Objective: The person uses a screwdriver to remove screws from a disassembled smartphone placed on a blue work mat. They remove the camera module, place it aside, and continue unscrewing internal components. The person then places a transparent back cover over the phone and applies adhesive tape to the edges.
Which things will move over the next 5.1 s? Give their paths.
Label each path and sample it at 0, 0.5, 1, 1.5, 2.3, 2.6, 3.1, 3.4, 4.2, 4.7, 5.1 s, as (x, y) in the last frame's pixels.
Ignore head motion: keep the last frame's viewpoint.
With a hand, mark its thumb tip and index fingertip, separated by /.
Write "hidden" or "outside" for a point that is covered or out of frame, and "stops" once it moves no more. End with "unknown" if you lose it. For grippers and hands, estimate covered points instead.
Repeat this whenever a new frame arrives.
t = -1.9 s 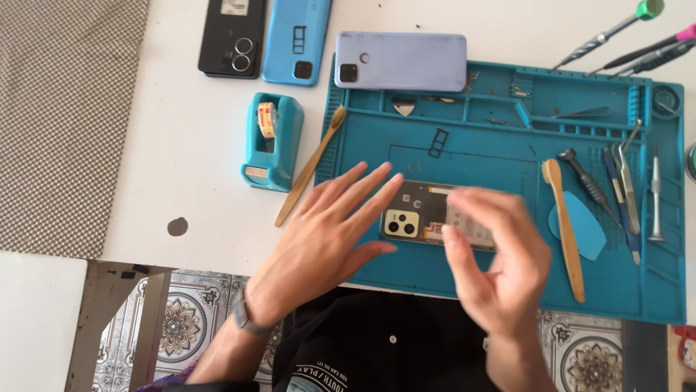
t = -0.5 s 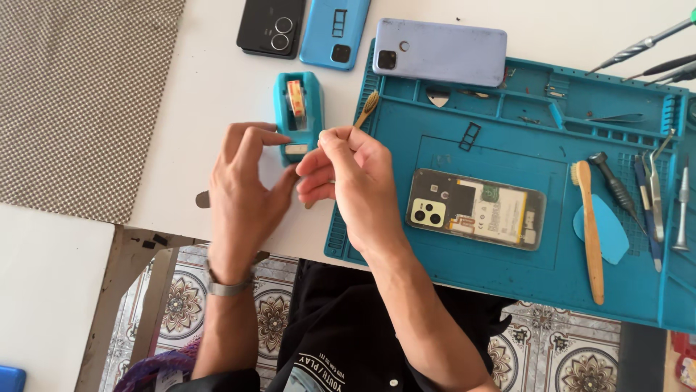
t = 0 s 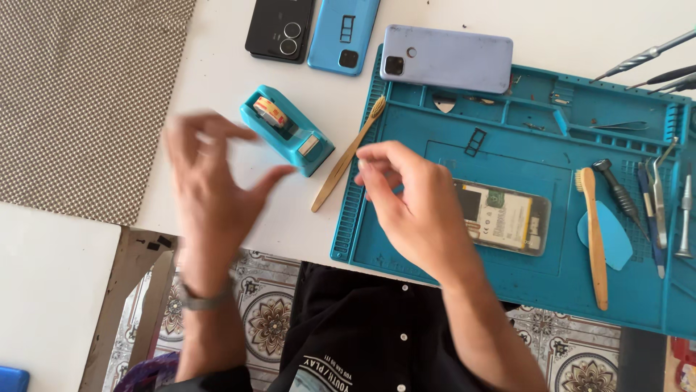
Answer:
teal tape dispenser: (287, 131) (289, 142) (296, 143) (296, 144) (298, 142) (298, 141) (300, 142) (298, 142) (302, 142) (303, 144) (299, 138)
bamboo toothbrush: (348, 155) (348, 155) (346, 172) stops
piece of clear adhesive tape: hidden hidden hidden hidden (326, 134) (327, 134) (329, 136) (329, 136) (345, 140) (361, 145) (418, 198)
left hand: (296, 170)/(253, 123) (310, 175)/(275, 109) (317, 170)/(280, 116) (319, 167)/(281, 121) (317, 170)/(288, 124) (317, 169)/(288, 125) (318, 171)/(290, 127) (318, 172)/(290, 126) (318, 172)/(292, 127) (322, 173)/(295, 116) (426, 276)/(437, 245)
right hand: (360, 166)/(361, 157) (360, 129)/(350, 109) (322, 122)/(326, 118) (327, 124)/(321, 118) (334, 138)/(345, 140) (339, 137)/(343, 142) (339, 141)/(342, 142) (340, 140)/(343, 142) (353, 144)/(352, 144) (370, 146)/(369, 145) (504, 273)/(506, 260)

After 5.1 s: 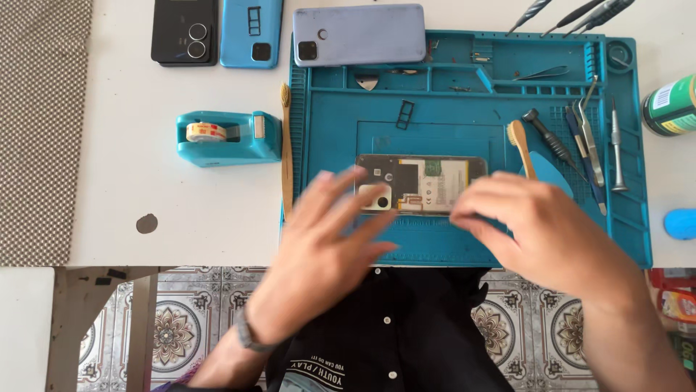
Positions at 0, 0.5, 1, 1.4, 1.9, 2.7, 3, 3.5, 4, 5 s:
piece of clear adhesive tape: (366, 173) (437, 220) (437, 215) (437, 215) (439, 214) (438, 212) (439, 212) (441, 211) (441, 211) (444, 216)
left hand: (386, 249)/(388, 216) (422, 230)/(418, 209) (419, 223)/(424, 213) (409, 223)/(424, 208) (430, 233)/(424, 215) (413, 221)/(426, 211) (417, 221)/(425, 211) (418, 223)/(430, 209) (416, 227)/(431, 206) (406, 234)/(422, 209)
right hand: (459, 229)/(459, 217) (452, 229)/(455, 221) (449, 226)/(450, 218) (448, 226)/(452, 217) (449, 224)/(455, 217) (449, 219)/(453, 213) (449, 219)/(453, 211) (453, 222)/(450, 214) (456, 225)/(451, 212) (459, 238)/(456, 212)

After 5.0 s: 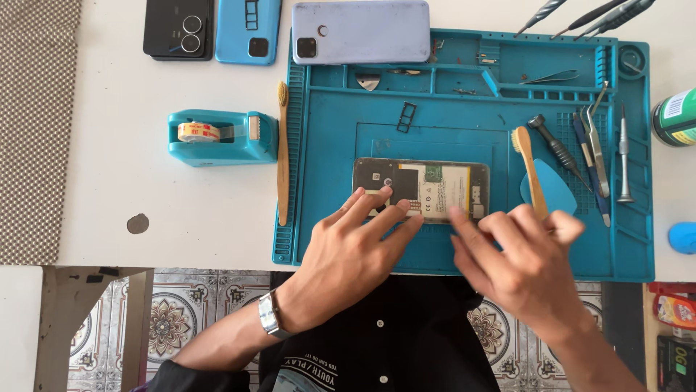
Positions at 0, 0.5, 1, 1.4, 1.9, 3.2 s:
left hand: (396, 239)/(413, 214) (404, 244)/(422, 212) (417, 253)/(425, 218) (412, 249)/(417, 212) (246, 164)/(195, 104) (237, 165)/(202, 123)
right hand: (451, 243)/(448, 216) (440, 242)/(439, 217) (437, 247)/(444, 223) (436, 241)/(440, 220) (369, 197)/(358, 160) (226, 123)/(258, 126)

